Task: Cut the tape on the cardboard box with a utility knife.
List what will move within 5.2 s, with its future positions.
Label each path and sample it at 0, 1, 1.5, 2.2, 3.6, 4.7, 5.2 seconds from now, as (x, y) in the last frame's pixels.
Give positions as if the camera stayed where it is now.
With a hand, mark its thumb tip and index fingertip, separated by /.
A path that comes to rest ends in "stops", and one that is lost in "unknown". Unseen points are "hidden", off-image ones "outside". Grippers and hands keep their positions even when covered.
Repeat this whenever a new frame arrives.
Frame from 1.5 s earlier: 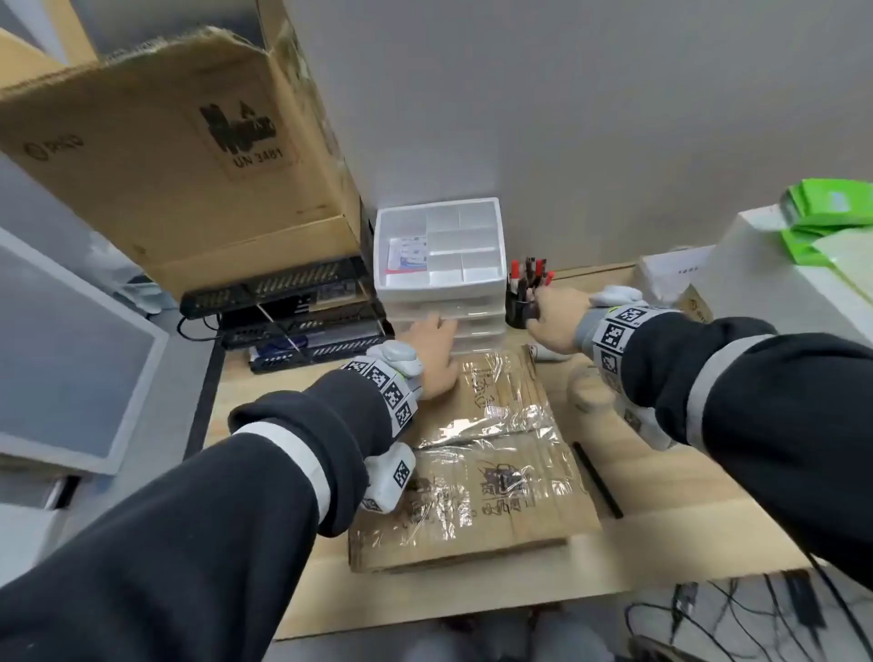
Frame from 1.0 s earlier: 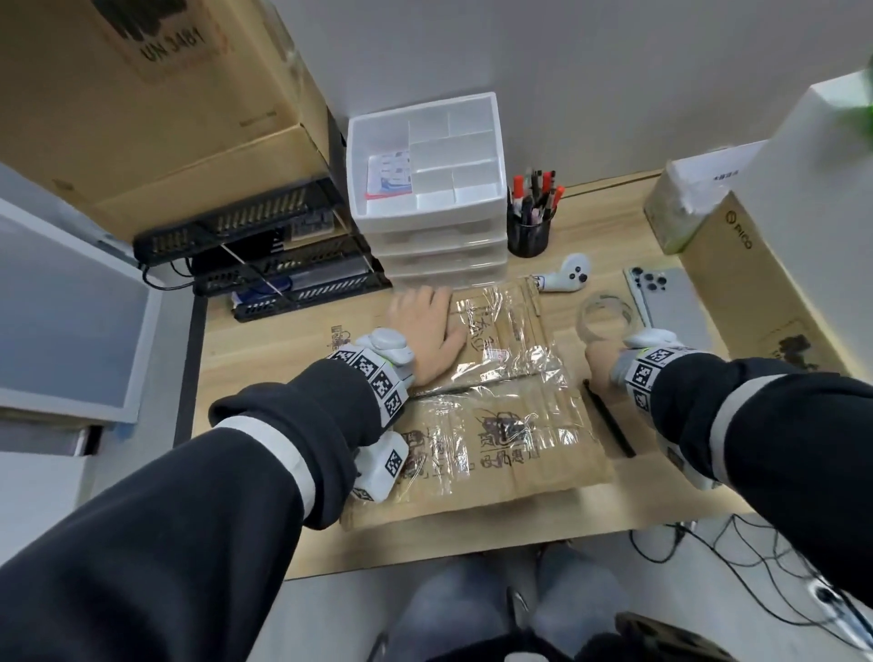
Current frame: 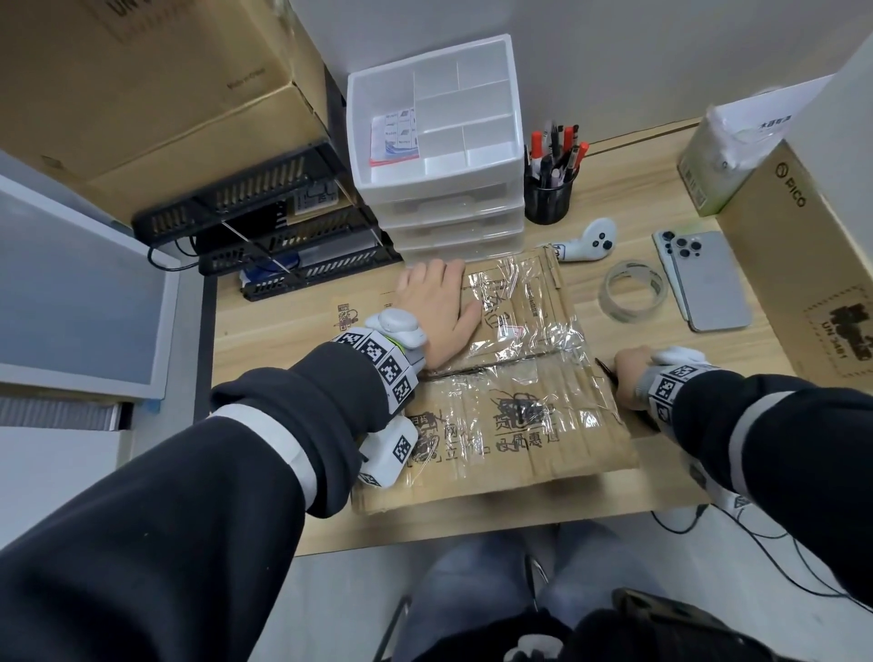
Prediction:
black utility knife: (625, 390) (440, 337) (396, 376) (395, 377) (425, 382) (483, 373) (506, 371)
left hand: (473, 297)/(458, 276) (350, 432)/(348, 323) (351, 444)/(352, 318) (353, 445)/(349, 322) (390, 430)/(352, 341) unknown
right hand: (627, 396)/(636, 398) (471, 322)/(466, 343) (419, 357)/(414, 363) (414, 364)/(420, 369) (439, 371)/(457, 374) (494, 361)/(501, 359) (509, 357)/(511, 355)

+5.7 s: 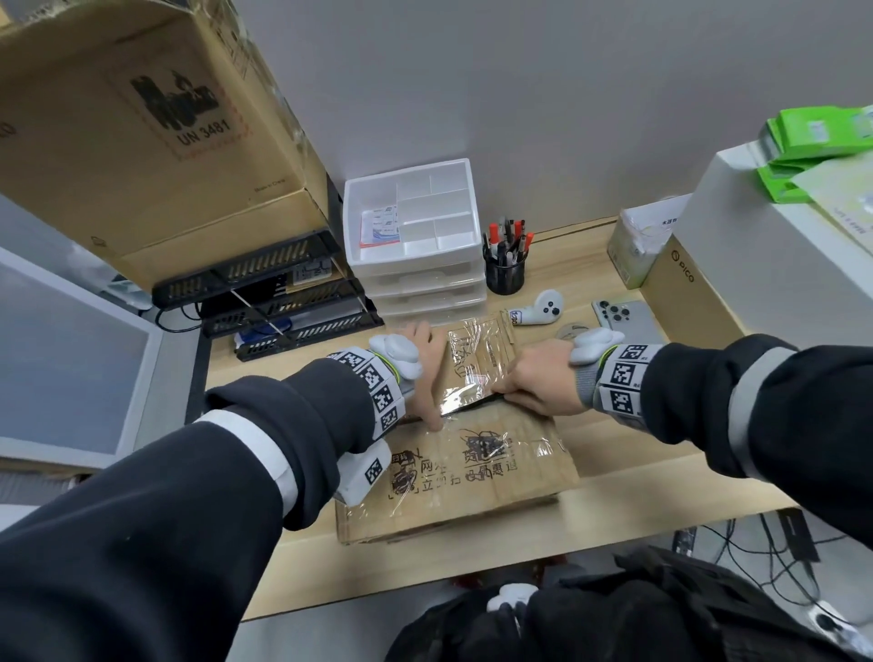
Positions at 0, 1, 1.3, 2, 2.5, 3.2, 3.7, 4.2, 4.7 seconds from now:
taped cardboard box: (453, 430) (456, 431) (455, 432) (456, 436) (460, 434) (458, 436) (458, 439) (444, 426) (399, 409)
black utility knife: (491, 397) (534, 384) (547, 379) (596, 361) (567, 383) (569, 400) (582, 422) (585, 406) (554, 374)
left hand: (441, 435)/(426, 368) (443, 435)/(441, 346) (444, 435)/(444, 343) (487, 410)/(463, 338) (500, 409)/(489, 331) (495, 405)/(486, 332) (498, 407)/(484, 338) (485, 379)/(481, 294) (409, 333)/(364, 335)
right hand: (496, 391)/(509, 393) (546, 373)/(553, 379) (560, 370)/(562, 376) (614, 361)/(621, 370) (576, 392)/(580, 405) (582, 409)/(590, 424) (598, 435)/(610, 447) (597, 418)/(602, 427) (545, 393)/(563, 397)

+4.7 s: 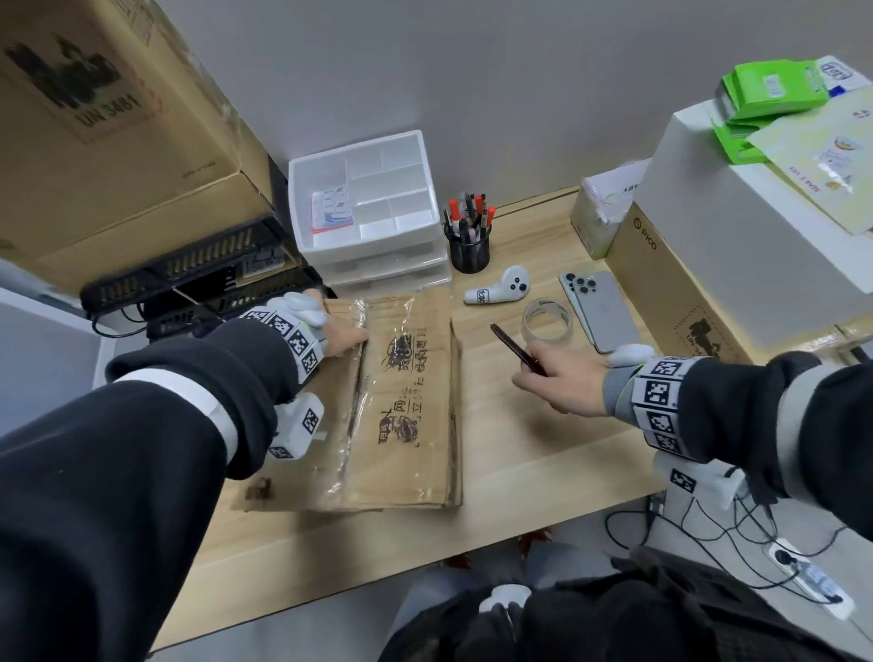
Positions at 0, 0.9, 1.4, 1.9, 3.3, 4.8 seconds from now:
taped cardboard box: (366, 403) (380, 399) (372, 406) (375, 431) (386, 422) (390, 426)
black utility knife: (522, 355) (504, 295) (484, 293) (463, 319) (473, 350) (495, 381)
left hand: (370, 322)/(322, 328) (334, 365)/(288, 356) (340, 404)/(302, 344) (338, 424)/(321, 353) (402, 397)/(401, 297) (435, 406)/(399, 293)
right hand: (514, 375)/(532, 377) (469, 336)/(495, 327) (455, 328)/(474, 315) (444, 365)/(461, 343) (477, 353)/(493, 371) (501, 387)/(518, 403)

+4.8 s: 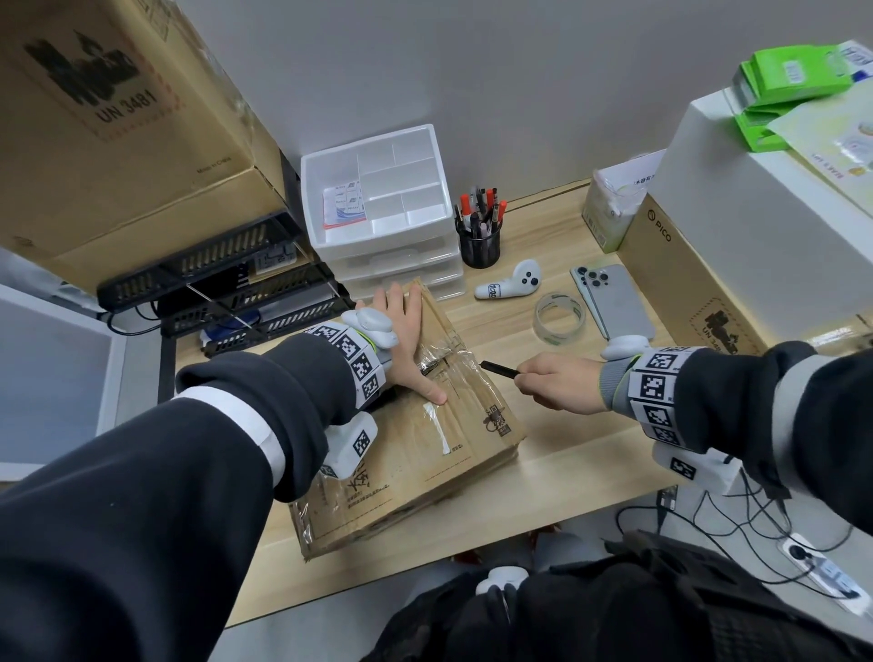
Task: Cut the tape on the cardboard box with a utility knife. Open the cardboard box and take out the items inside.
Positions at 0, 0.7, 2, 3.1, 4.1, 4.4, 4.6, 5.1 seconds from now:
black utility knife: (511, 374) (531, 375) (525, 380) (522, 407) stops
left hand: (452, 399)/(413, 287) (450, 400)/(414, 288) (452, 399)/(413, 288) (391, 393)/(371, 331) (386, 389)/(374, 335) (386, 392)/(373, 330) (377, 415)/(361, 341) (295, 461)/(269, 417)
right hand: (518, 381)/(535, 396) (536, 380)/(557, 398) (540, 396)/(540, 392) (430, 373)/(420, 303) (449, 355)/(454, 346) (428, 348)/(410, 299) (432, 343)/(411, 311) (427, 338)/(412, 313)

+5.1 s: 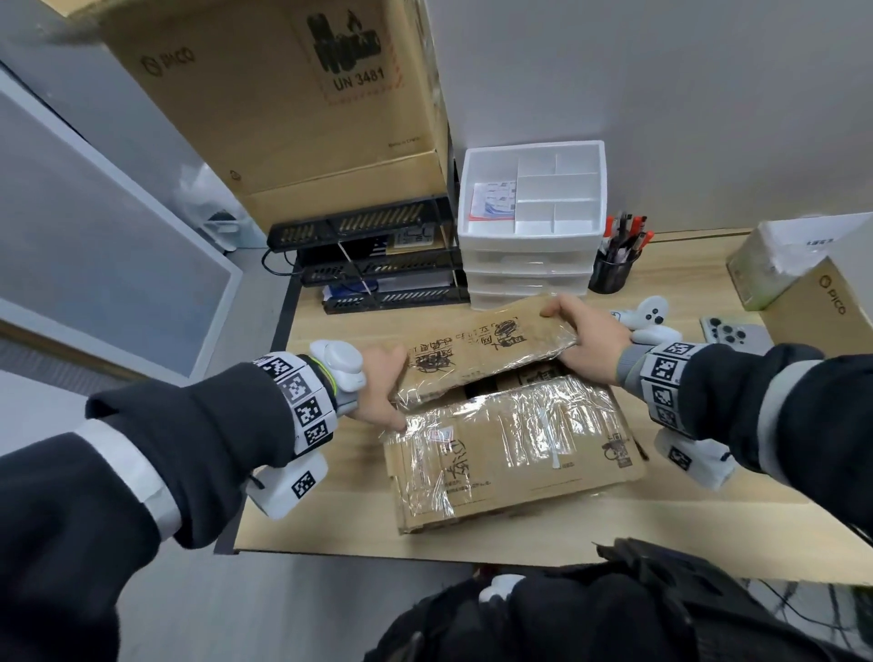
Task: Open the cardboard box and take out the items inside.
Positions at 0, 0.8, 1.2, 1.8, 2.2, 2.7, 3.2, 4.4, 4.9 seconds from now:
taped cardboard box: (505, 414) (502, 416) (501, 416) (501, 415) (494, 418) (515, 446) (516, 446) (521, 412) (527, 430)
left hand: (404, 422)/(392, 375) (397, 409)/(394, 352) (402, 364)/(392, 351) (395, 329)/(364, 336) (385, 311)/(360, 324) (432, 362)/(420, 349) (438, 352)/(417, 360) (466, 374)/(464, 381) (466, 506)/(460, 453)
right hand: (552, 344)/(542, 316) (539, 344)/(541, 318) (539, 323)/(555, 316) (531, 295)/(551, 308) (524, 296)/(533, 312) (561, 324)/(584, 344) (555, 354)/(562, 347) (537, 380)/(557, 395) (576, 446)/(570, 462)

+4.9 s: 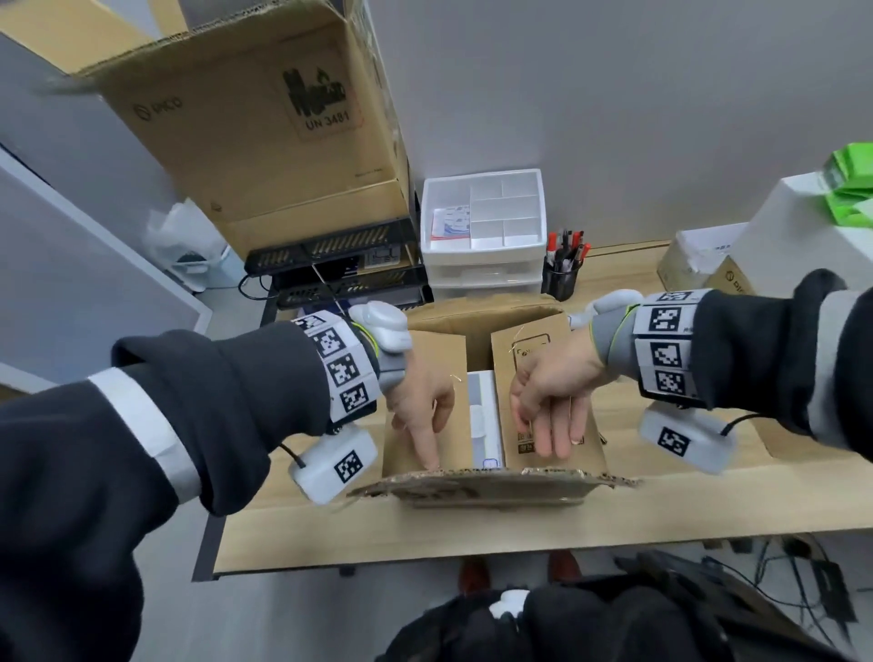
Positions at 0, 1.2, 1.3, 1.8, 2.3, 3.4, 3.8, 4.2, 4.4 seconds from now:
taped cardboard box: (488, 405) (498, 423) (497, 423) (490, 426) (496, 422) (522, 416) (523, 400) stops
left hand: (438, 471)/(432, 432) (500, 472)/(468, 459) (486, 463)/(463, 456) (440, 337)/(439, 346) (415, 373)/(375, 391) (446, 328)/(407, 314) (463, 353)/(447, 349) (456, 402)/(447, 374) (452, 394)/(436, 382)
right hand: (530, 413)/(526, 428) (495, 418)/(484, 429) (491, 419)/(491, 433) (517, 354)/(541, 362) (579, 357)/(625, 366) (588, 350)/(620, 363) (517, 389)/(532, 381) (456, 410)/(471, 390) (442, 410)/(457, 391)

